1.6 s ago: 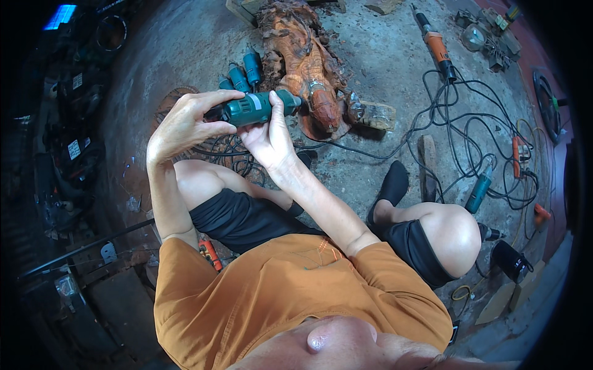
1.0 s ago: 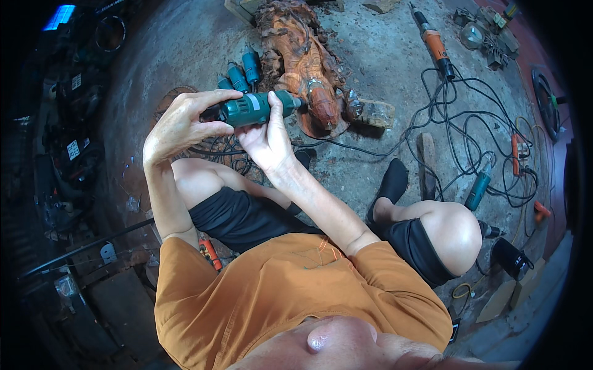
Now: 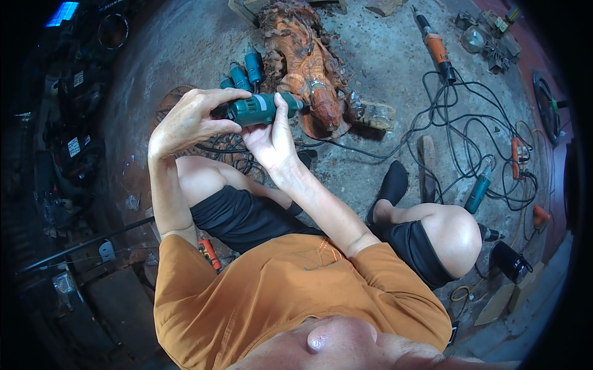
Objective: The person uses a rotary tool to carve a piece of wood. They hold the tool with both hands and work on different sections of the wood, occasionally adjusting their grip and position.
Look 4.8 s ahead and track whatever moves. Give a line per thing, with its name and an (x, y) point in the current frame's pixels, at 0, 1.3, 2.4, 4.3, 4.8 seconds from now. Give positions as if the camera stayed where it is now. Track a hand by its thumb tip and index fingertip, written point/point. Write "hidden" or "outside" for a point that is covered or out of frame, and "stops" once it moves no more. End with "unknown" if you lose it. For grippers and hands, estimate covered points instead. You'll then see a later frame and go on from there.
teal rotary carving tool: (258, 108) (285, 38) (299, 31) (303, 40) (300, 43)
left hand: (238, 130)/(247, 95) (277, 47)/(284, 25) (298, 37)/(300, 17) (304, 45)/(307, 25) (299, 51)/(300, 30)
right hand: (281, 94)/(257, 97) (305, 30)/(277, 31) (320, 26)/(290, 25) (322, 35)/(292, 31) (322, 37)/(293, 36)

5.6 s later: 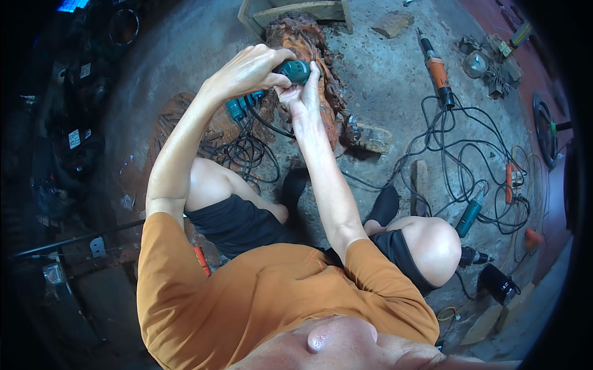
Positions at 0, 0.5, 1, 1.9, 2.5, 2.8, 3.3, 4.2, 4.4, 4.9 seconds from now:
teal rotary carving tool: (293, 71) (294, 77) (291, 81) (289, 81) (283, 77) (287, 77) (288, 82) (287, 82) (285, 84) (262, 117)
left hand: (288, 82)/(292, 60) (287, 91)/(291, 66) (281, 93)/(288, 67) (279, 93)/(286, 67) (271, 89)/(277, 66) (276, 89)/(281, 64) (277, 93)/(283, 71) (274, 93)/(280, 70) (268, 100)/(274, 73) (254, 155)/(241, 125)
right hand: (316, 61)/(291, 63) (317, 66)/(292, 67) (315, 72)/(290, 72) (312, 70)/(291, 71) (307, 66)/(285, 68) (308, 65)/(287, 68) (311, 71)/(289, 72) (309, 71)/(287, 73) (306, 73)/(285, 74) (269, 97)/(263, 101)

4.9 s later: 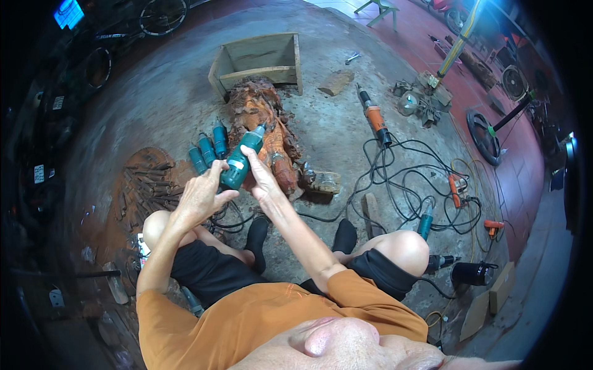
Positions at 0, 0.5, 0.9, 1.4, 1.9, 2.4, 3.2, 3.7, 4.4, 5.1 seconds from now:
teal rotary carving tool: (240, 161) (255, 160) (314, 196) (336, 206) (340, 218) (336, 231) (327, 232) stops
left hand: (235, 192)/(224, 166) (256, 196)/(247, 177) (314, 220)/(306, 204) (346, 226)/(336, 212) (352, 231)/(349, 221) (348, 240)/(344, 234) (337, 240)/(336, 239) (335, 240)/(334, 238) stops
right hand: (245, 145)/(238, 150) (246, 154)/(251, 154) (301, 198)/(304, 191) (326, 216)/(327, 204) (329, 224)/(331, 213) (327, 236)/(329, 229) (319, 238)/(320, 233) (316, 238)/(316, 232) stops

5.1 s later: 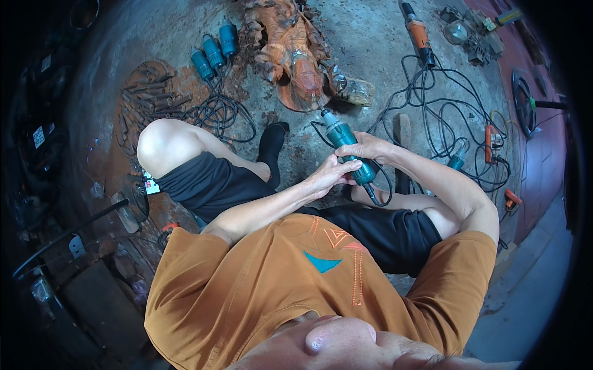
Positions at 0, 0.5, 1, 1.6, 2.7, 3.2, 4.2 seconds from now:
teal rotary carving tool: (348, 148) (350, 147) (353, 148) (350, 154) (346, 154) (327, 166) (249, 120)
left hand: (360, 161)/(358, 155) (360, 159)/(359, 155) (363, 161)/(361, 155) (362, 168)/(360, 162) (358, 168)/(355, 161) (331, 181)/(329, 169) (227, 149)/(246, 110)
right hand: (337, 154)/(339, 147) (338, 150)/(339, 145) (341, 150)/(343, 147) (339, 158)/(339, 152) (335, 157)/(336, 151) (317, 157)/(318, 164) (241, 117)/(234, 115)

